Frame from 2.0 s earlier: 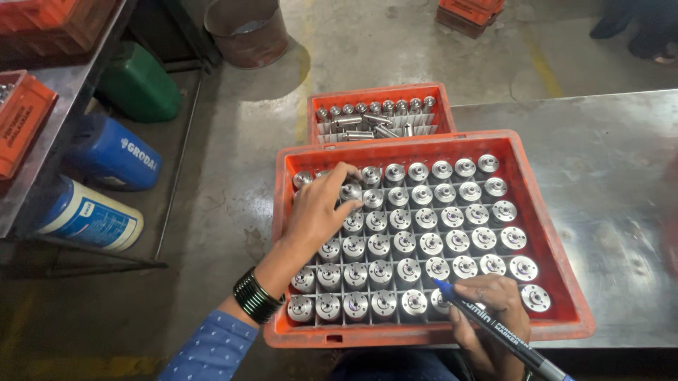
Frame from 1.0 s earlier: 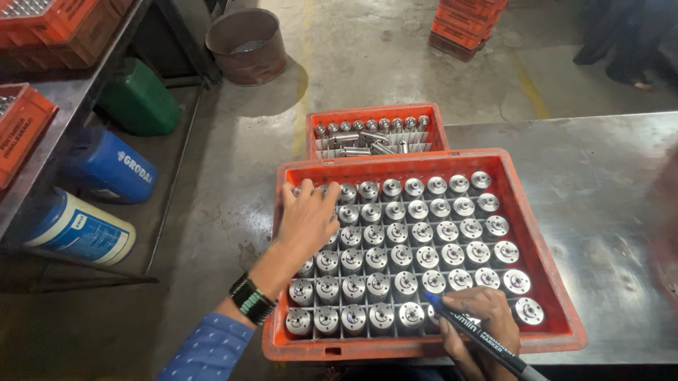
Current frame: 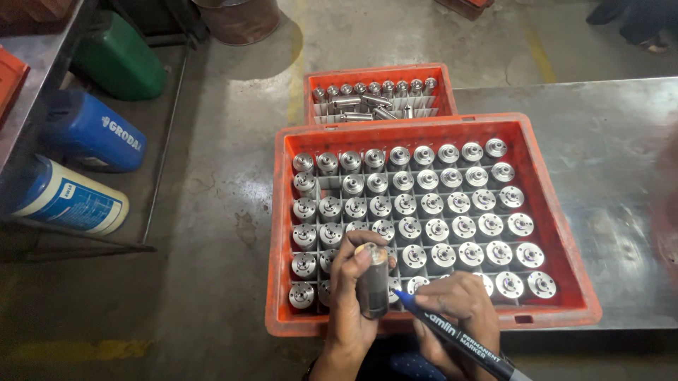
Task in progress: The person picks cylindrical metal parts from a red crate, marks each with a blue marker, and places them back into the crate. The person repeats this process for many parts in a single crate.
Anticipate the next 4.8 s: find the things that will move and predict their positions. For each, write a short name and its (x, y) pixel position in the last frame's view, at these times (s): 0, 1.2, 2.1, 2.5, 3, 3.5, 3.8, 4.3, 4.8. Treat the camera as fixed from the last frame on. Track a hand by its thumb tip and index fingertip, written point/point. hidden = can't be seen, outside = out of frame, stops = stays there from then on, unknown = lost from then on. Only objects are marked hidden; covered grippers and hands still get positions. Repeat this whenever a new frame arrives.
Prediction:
blue permanent marker: (460, 338) (493, 320) (482, 311) (480, 315) (483, 316) (422, 338) (427, 334) (426, 345) (519, 308)
steel cylindrical part: (372, 280) (362, 229) (336, 183) stops
steel cylindrical part: (304, 182) (304, 182) (278, 171) (263, 164) (345, 266) (359, 277) (359, 283) (357, 280) (371, 258)
left hand: (362, 258)/(377, 244) (376, 240)/(351, 213) (308, 183)/(311, 160) (261, 224)/(207, 153) (315, 236)/(345, 230) (360, 258)/(352, 239) (343, 252)/(353, 243) (328, 245)/(347, 241) (358, 250)/(352, 223)
right hand: (419, 309)/(429, 295) (445, 299)/(457, 283) (447, 297)/(452, 274) (444, 297)/(452, 275) (440, 298)/(446, 280) (393, 311)/(399, 300) (394, 307)/(401, 298) (393, 322)/(400, 307) (462, 286)/(475, 265)

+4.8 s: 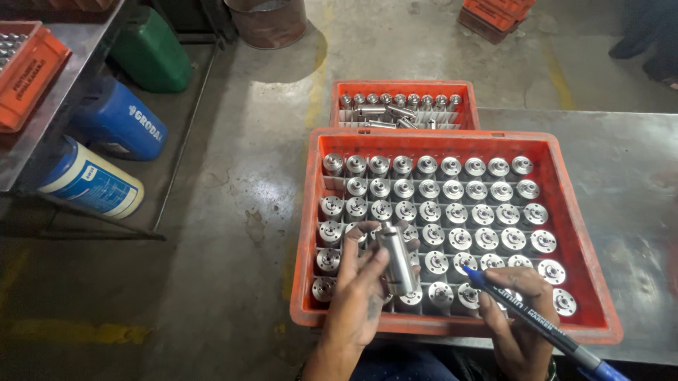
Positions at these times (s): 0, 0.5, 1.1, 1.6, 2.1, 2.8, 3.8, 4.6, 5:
blue permanent marker: (540, 323) (534, 327) (525, 326) (522, 324) (595, 326) (508, 318) (500, 317) (531, 325) (468, 343)
steel cylindrical part: (395, 260) (410, 273) (362, 266) (358, 249) (397, 171) hidden (334, 183) stops
steel cylindrical part: (331, 206) (331, 206) (331, 206) (331, 206) (331, 206) hidden (331, 239) (373, 268) (383, 275)
left hand: (384, 252)/(378, 225) (411, 281)/(389, 239) (340, 233)/(390, 229) (337, 219)/(371, 215) (395, 187)/(398, 159) (346, 218)/(342, 189) (323, 215)/(348, 206) (347, 242)/(372, 237) (379, 256)/(383, 243)
right hand: (482, 297)/(498, 277) (483, 296)/(498, 279) (480, 300)/(498, 283) (483, 300)/(499, 283) (545, 300)/(562, 282) (474, 300)/(485, 281) (464, 302)/(475, 287) (470, 291)/(482, 273) (422, 308)/(437, 298)

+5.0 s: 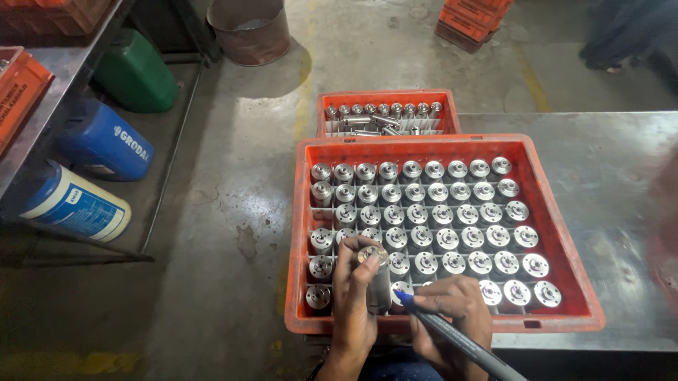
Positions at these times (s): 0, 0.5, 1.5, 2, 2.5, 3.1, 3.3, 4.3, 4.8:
blue permanent marker: (460, 339) (449, 338) (482, 326) (474, 325) (465, 326) (470, 328) (480, 333) (439, 350) (468, 342)
steel cylindrical part: (375, 279) (379, 285) (325, 210) stops
steel cylindrical part: (345, 214) (345, 214) (345, 214) (332, 201) (313, 183) (367, 281) (371, 283) (372, 289) (364, 283)
left hand: (369, 260)/(373, 247) (360, 255)/(375, 249) (333, 221)/(330, 193) (358, 227)/(355, 193) (296, 182)/(295, 174) (344, 249)/(373, 249) (358, 249)/(376, 246) (353, 248)/(379, 251) (362, 243)/(368, 238)
right hand: (414, 308)/(428, 296) (406, 311)/(416, 303) (444, 305)/(452, 288) (441, 305)/(449, 288) (433, 305)/(446, 293) (435, 308)/(448, 293) (437, 310)/(449, 293) (406, 323)/(416, 310) (427, 314)/(436, 301)

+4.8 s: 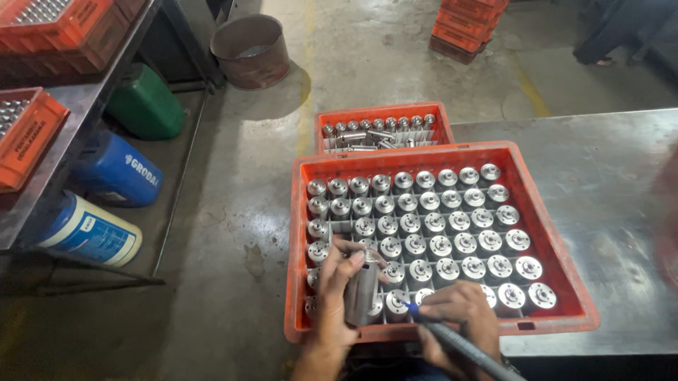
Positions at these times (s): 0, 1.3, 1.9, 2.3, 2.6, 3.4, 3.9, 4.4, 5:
blue permanent marker: (463, 345) (457, 328) (455, 321) (462, 328) (486, 336) (479, 332) (464, 334) (453, 350) (516, 333)
steel cylindrical part: (361, 292) hidden hidden (341, 225) stops
steel cylindrical part: (364, 226) hidden (370, 186) (350, 257) (376, 278) (384, 287) (385, 289) (382, 288) (366, 226)
left hand: (355, 252)/(362, 247) (358, 229)/(380, 213) (351, 212)/(349, 181) (325, 241)/(358, 221) (350, 248)/(379, 245) (377, 259)/(386, 253) (358, 254)/(389, 254) (367, 253)/(379, 250) (360, 234)/(373, 209)
right hand: (423, 320)/(430, 306) (428, 310)/(439, 296) (427, 303)/(444, 289) (426, 312)/(440, 299) (432, 316)/(440, 300) (423, 306)/(431, 291) (418, 307)/(428, 296) (409, 324)/(417, 309) (456, 307)/(467, 288)

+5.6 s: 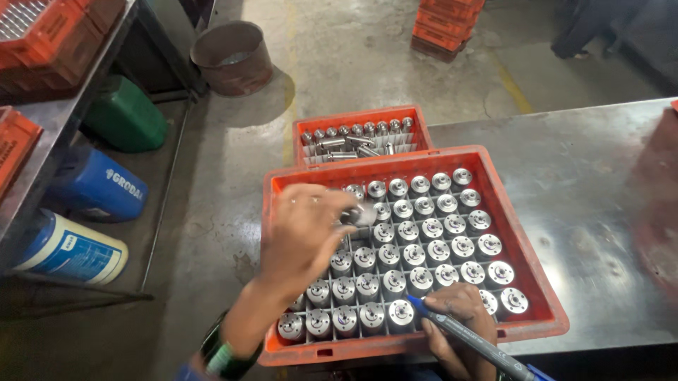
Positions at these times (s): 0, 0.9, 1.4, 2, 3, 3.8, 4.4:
blue permanent marker: (474, 341) (432, 359) (425, 361) (461, 363) (504, 315) (397, 229) (478, 311)
steel cylindrical part: (356, 216) (353, 306) (353, 312) (359, 308) (360, 236) stops
steel cylindrical part: (383, 232) (383, 232) (383, 232) (383, 232) (383, 232) (381, 257) (379, 279)
left hand: (347, 232)/(347, 205) (347, 287)/(354, 273) (331, 278)/(351, 273) (354, 273)/(352, 265) (444, 310)/(444, 275) (368, 317)/(363, 304) (344, 250)/(379, 245)
right hand: (429, 322)/(436, 299) (398, 335)/(405, 324) (389, 334)/(395, 322) (411, 336)/(419, 318) (474, 302)/(476, 285) (380, 243)/(385, 207) (429, 309)/(445, 268)

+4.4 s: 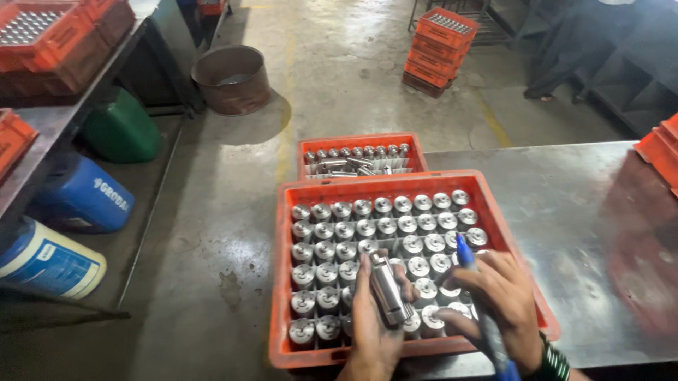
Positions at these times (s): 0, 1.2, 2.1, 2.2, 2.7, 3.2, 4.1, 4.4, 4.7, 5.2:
blue permanent marker: (485, 314) (461, 359) (492, 247) (446, 245) (419, 243) (516, 325) (518, 353) (501, 361) (510, 362) (495, 368)
steel cylindrical part: (388, 288) (402, 311) (390, 240) (390, 241) stops
steel cylindrical part: (412, 243) (412, 243) (412, 243) (412, 243) (405, 266) (397, 292) (402, 306) (408, 310) (407, 309) (399, 307)
left hand: (356, 258)/(388, 255) (394, 280)/(394, 271) (402, 255)/(394, 228) (398, 257)/(399, 227) (389, 273)/(376, 249) (369, 266)/(402, 279) (375, 270)/(396, 272) (397, 280)/(399, 278) (378, 273)/(402, 275) (372, 272)/(391, 274)
right hand: (439, 313)/(454, 274) (428, 335)/(442, 321) (456, 242)/(457, 224) (431, 243)/(425, 221) (406, 260)/(400, 217) (464, 334)/(470, 291) (447, 332)/(454, 312) (441, 334)/(451, 318) (443, 332)/(455, 315) (433, 335)/(443, 318)

